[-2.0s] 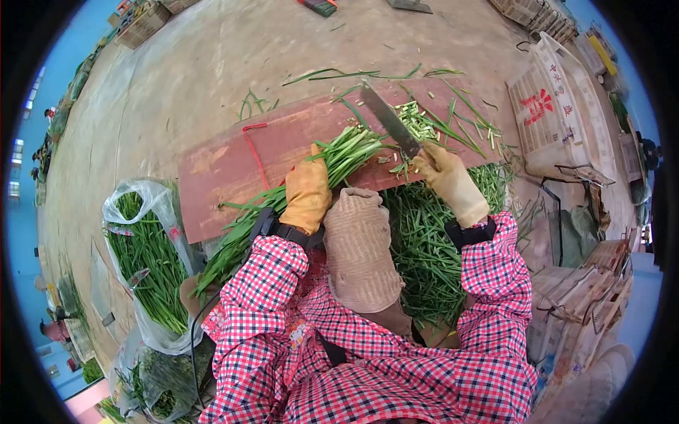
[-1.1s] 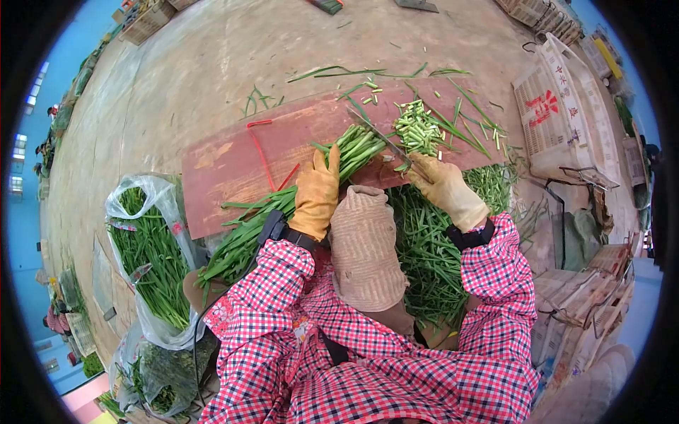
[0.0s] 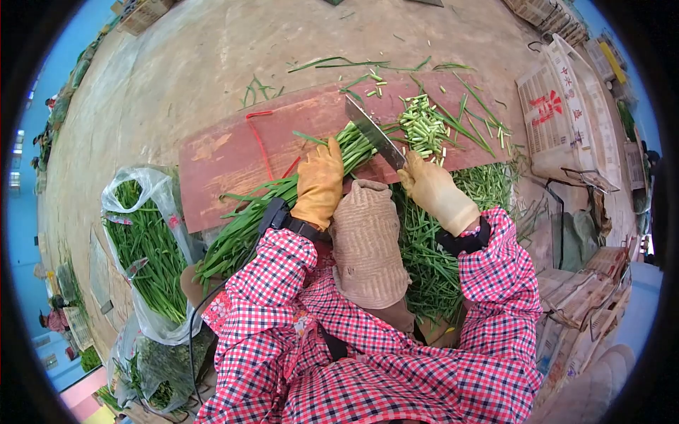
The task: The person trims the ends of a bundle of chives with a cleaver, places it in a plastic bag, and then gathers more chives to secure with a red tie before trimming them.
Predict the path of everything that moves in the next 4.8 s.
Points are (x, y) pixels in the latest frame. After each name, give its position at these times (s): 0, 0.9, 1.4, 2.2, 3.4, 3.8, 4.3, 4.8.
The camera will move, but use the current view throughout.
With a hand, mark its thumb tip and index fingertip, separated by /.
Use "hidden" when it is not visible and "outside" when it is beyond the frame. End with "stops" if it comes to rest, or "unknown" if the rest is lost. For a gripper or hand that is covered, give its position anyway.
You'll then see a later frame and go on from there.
bundle of green chives: (293, 189) (292, 189) (299, 189) (186, 258) (605, 222) (593, 247) (523, 189) (434, 12)
cleaver with wooden handle: (381, 139) (386, 125) (398, 130) (400, 158) stops
left hand: (331, 161)/(329, 141) (327, 161)/(327, 149) (314, 157)/(302, 135) (151, 207)/(143, 158) (402, 422)/(457, 388) (534, 331)/(576, 238) (528, 267)/(530, 221) (470, 91)/(469, 31)
right hand: (401, 171)/(410, 163) (404, 145)/(414, 140) (422, 154)/(422, 142) (230, 347)/(205, 234) (622, 220)/(619, 199) (555, 242)/(558, 229) (560, 239)/(572, 195) outside

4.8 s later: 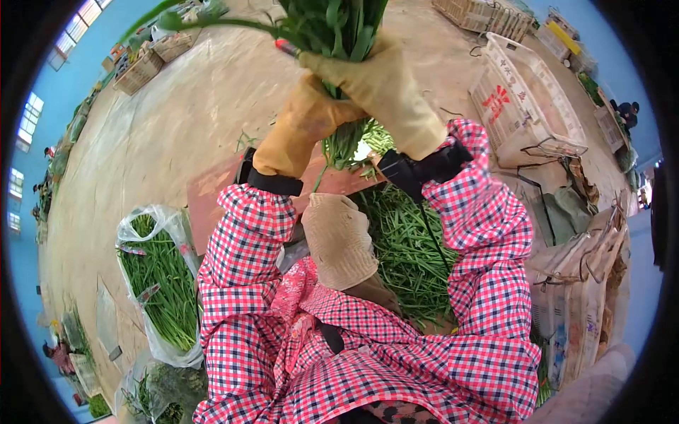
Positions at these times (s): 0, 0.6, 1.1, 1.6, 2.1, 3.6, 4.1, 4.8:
bundle of green chives: (339, 64) (302, 85) (280, 111) (267, 128) (256, 127) (273, 135) (272, 133) (286, 114)
left hand: (361, 89)/(364, 65) (323, 94)/(314, 82) (202, 77)/(211, 88) (195, 93)/(208, 92) (186, 95)/(216, 91) (203, 112)/(214, 108) (208, 117)/(224, 111) (224, 100)/(242, 91)
right hand: (303, 62)/(312, 41) (285, 85)/(290, 60) (411, 166)/(374, 143) (360, 177)/(359, 158) (371, 168)/(359, 157) (368, 190)/(356, 167) (367, 175)/(357, 179) (405, 230)/(413, 213)

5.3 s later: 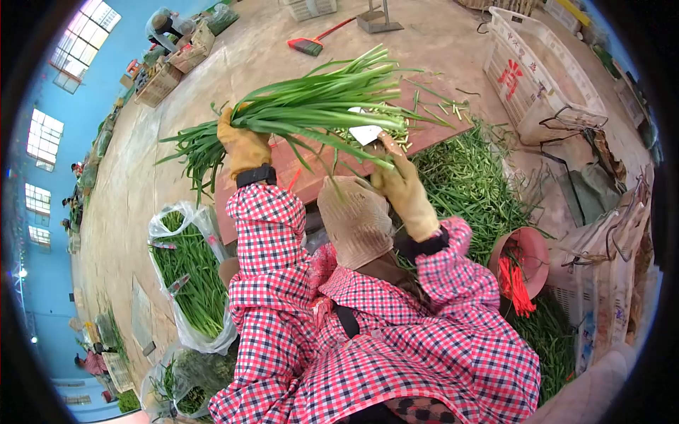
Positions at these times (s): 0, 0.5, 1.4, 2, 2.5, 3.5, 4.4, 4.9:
bundle of green chives: (286, 111) (292, 139) (286, 164) (282, 159) (289, 162) (281, 168) (287, 172) (279, 185)
left hand: (227, 111)/(243, 103) (227, 116)/(237, 114) (223, 127)/(231, 125) (220, 122)/(228, 127) (224, 125)/(231, 130) (224, 138)/(230, 138) (232, 140)/(235, 146) (211, 166)/(215, 164)
right hand: (382, 164)/(374, 166) (379, 174)/(355, 144) (346, 206)/(336, 187) (405, 182)/(416, 139) (422, 148)/(403, 138) (362, 181)/(354, 155) (440, 149)/(443, 144) (364, 204)/(359, 178)

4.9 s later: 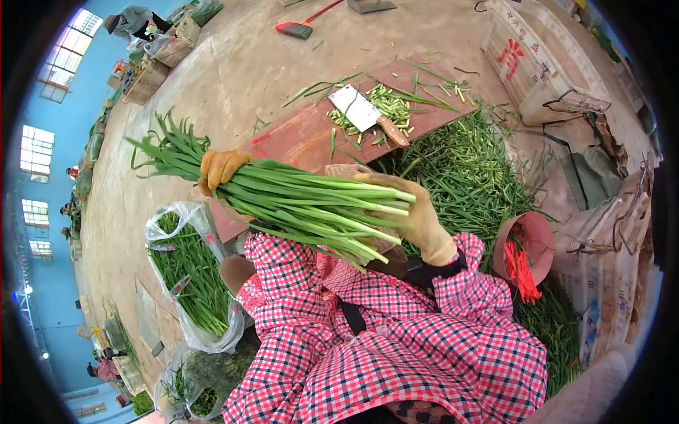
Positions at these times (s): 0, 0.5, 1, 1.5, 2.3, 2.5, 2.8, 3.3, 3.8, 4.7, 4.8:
bundle of green chives: (276, 194) (271, 203) (266, 200) (254, 188) (275, 150) (266, 145) (258, 135) (263, 117) (264, 133) (255, 133) (253, 131)
left hand: (200, 182)/(204, 179) (195, 200)/(199, 194) (196, 196)/(198, 188) (194, 179)/(199, 175) (221, 152)/(221, 142) (209, 148)/(217, 139) (204, 146)/(215, 133) (225, 130)/(225, 121) (241, 129)/(231, 117) (199, 146)/(212, 132) (199, 146)/(213, 134)
right hand: (371, 212)/(363, 182) (415, 221)/(400, 205) (440, 195)/(429, 201) (337, 213)/(333, 180) (439, 152)/(439, 137) (410, 191)/(412, 160) (371, 171)/(369, 148) (275, 167)/(287, 126) (301, 157)/(295, 143) (451, 214)/(446, 195) (413, 209)/(403, 178)

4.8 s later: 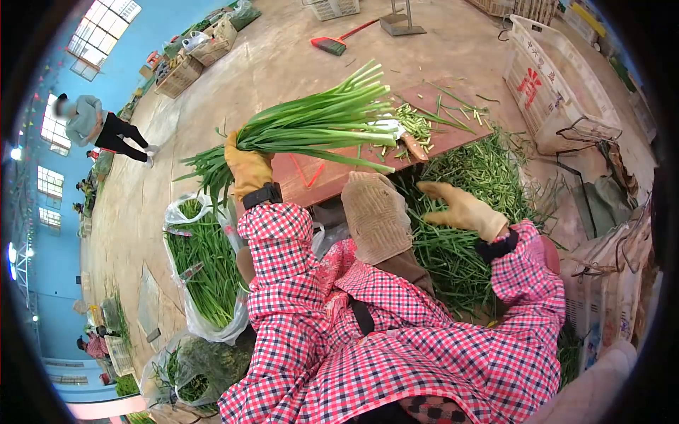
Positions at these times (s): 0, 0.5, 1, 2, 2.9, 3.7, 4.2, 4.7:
bundle of green chives: (286, 127) (291, 162) (272, 172) (273, 173) (269, 180) (250, 174) (263, 183) (260, 197)
left hand: (234, 133)/(248, 125) (219, 146)/(225, 138) (208, 158)/(211, 152) (212, 167)/(217, 162) (212, 166)/(216, 160) (197, 176)/(200, 172) (200, 171)/(204, 164) (194, 184)/(199, 182)
right hand: (430, 217)/(423, 187) (386, 170)/(357, 161) (394, 213)/(385, 193) (373, 199)/(372, 172) (397, 212)/(396, 194) (402, 220)/(403, 217) (335, 187)/(321, 161) (378, 200)/(378, 194)

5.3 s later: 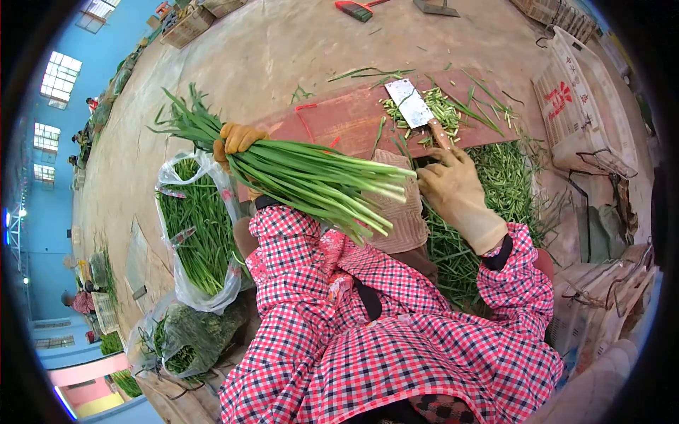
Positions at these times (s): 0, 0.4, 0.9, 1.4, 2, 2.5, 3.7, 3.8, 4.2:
bundle of green chives: (281, 170) (281, 159) (279, 163) (268, 245) (234, 248) (265, 174) outside (256, 14) (283, 136)
red tie: (308, 129) (308, 129) (308, 129) (308, 129) (308, 129) (308, 129) (308, 129) (317, 124) (333, 122)
left hand: (215, 145)/(221, 139) (225, 126)/(231, 121) (246, 117)/(249, 121) (236, 212)/(242, 213) (211, 229)/(217, 229) (234, 154)/(246, 148) (347, 151)/(335, 142) (345, 151)/(339, 145) (335, 156)/(332, 152)
right hand: (426, 185)/(425, 177) (385, 167)/(392, 114) (335, 234)/(340, 161) (325, 300)/(321, 239) (309, 296)/(292, 268) (339, 233)/(329, 218) outside (340, 25)/(328, 3) (344, 130)/(339, 120)

